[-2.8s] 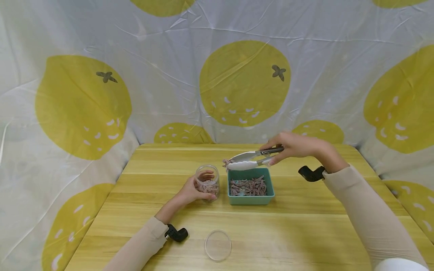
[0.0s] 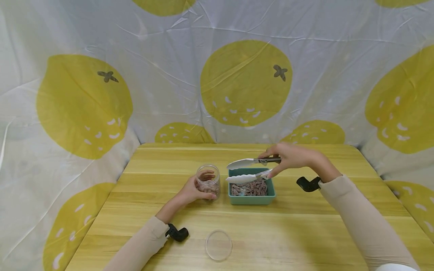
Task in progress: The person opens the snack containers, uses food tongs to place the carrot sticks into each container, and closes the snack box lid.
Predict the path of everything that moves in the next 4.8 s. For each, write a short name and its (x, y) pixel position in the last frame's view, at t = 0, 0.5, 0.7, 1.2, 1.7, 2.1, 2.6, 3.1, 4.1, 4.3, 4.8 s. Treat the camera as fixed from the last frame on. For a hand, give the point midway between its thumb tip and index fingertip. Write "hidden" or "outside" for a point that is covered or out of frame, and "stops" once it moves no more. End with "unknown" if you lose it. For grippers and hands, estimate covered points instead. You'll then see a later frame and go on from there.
metal food tongs: (256, 168) (259, 181) (258, 181) (256, 183) (256, 184) (257, 183) (257, 182) (258, 179) (263, 166) (263, 163) (250, 155)
bunch of purplish snack sticks: hidden hidden hidden hidden hidden hidden hidden (235, 183) (236, 168) (234, 165) (221, 159)
right hand: (257, 168) (261, 179) (259, 181) (258, 182) (258, 183) (258, 183) (258, 182) (260, 179) (267, 166) (266, 163) (253, 155)

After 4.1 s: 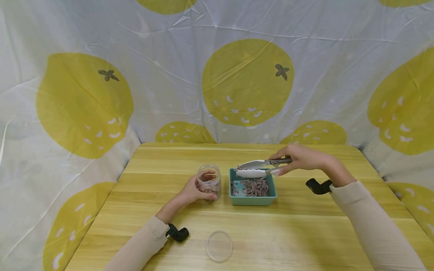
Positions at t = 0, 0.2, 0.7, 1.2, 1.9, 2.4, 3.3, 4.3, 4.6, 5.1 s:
metal food tongs: (264, 167) (264, 164) (251, 157) (234, 161) (232, 164) (231, 164) (260, 164) (272, 173) (270, 173) (268, 174)
bunch of purplish snack sticks: (237, 169) (236, 166) (222, 160) (207, 167) (208, 171) hidden hidden hidden hidden hidden
right hand: (269, 168) (268, 165) (255, 156) (237, 162) (234, 165) (233, 165) (262, 164) (273, 170) (269, 170) (266, 171)

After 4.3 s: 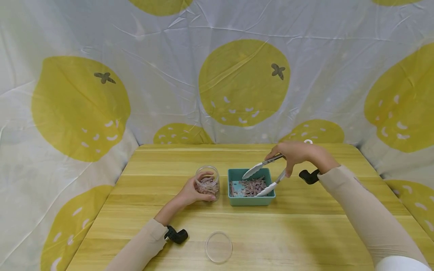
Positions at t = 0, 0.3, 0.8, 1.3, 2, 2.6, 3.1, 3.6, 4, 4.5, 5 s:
metal food tongs: (271, 172) (268, 172) (266, 173) (261, 174) (254, 178) (253, 179) (257, 180) (255, 181) (254, 180) (255, 178) (258, 170)
bunch of purplish snack sticks: hidden hidden hidden hidden hidden hidden hidden hidden hidden (231, 185) (232, 176)
right hand: (271, 169) (268, 169) (265, 170) (260, 174) (254, 178) (253, 179) (257, 180) (257, 182) (256, 180) (257, 177) (261, 170)

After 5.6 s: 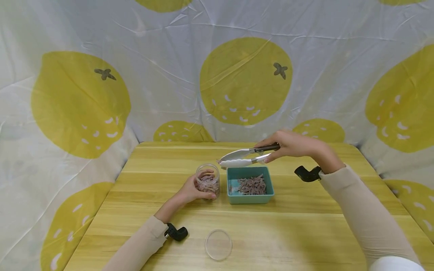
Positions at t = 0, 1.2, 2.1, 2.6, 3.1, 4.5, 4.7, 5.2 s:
metal food tongs: (250, 156) (229, 162) (264, 161) (268, 169) (265, 170) (263, 176) stops
right hand: (254, 156) (232, 162) (267, 160) (269, 166) (265, 166) (264, 175) stops

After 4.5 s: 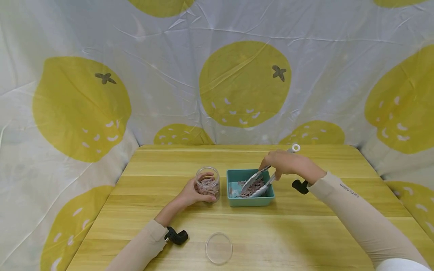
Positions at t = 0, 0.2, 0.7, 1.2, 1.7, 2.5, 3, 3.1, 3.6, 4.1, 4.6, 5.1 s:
metal food tongs: (263, 178) (263, 179) (262, 180) (261, 177) (262, 173) (264, 163) (255, 155) (252, 154) (233, 158) (228, 162) stops
bunch of purplish snack sticks: hidden hidden (240, 194) (235, 190) (237, 186) (236, 174) (226, 167) (222, 166) (205, 170) (203, 174) hidden hidden
right hand: (264, 177) (264, 177) (262, 178) (261, 176) (264, 172) (268, 164) (260, 154) (257, 153) (238, 156) (232, 160) stops

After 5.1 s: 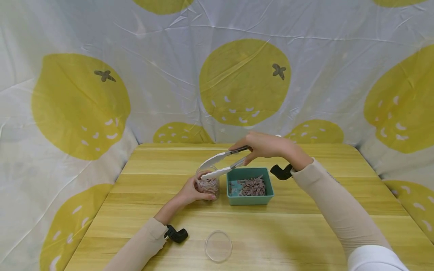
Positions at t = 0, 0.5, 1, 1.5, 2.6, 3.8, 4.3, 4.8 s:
metal food tongs: (229, 160) (249, 161) (266, 166) (267, 169) (266, 180) (265, 181) (266, 178) (266, 171)
bunch of purplish snack sticks: hidden hidden hidden hidden hidden (244, 188) (243, 185) (241, 178)
right hand: (232, 159) (251, 159) (267, 163) (266, 166) (267, 180) (266, 180) (267, 178) (268, 171)

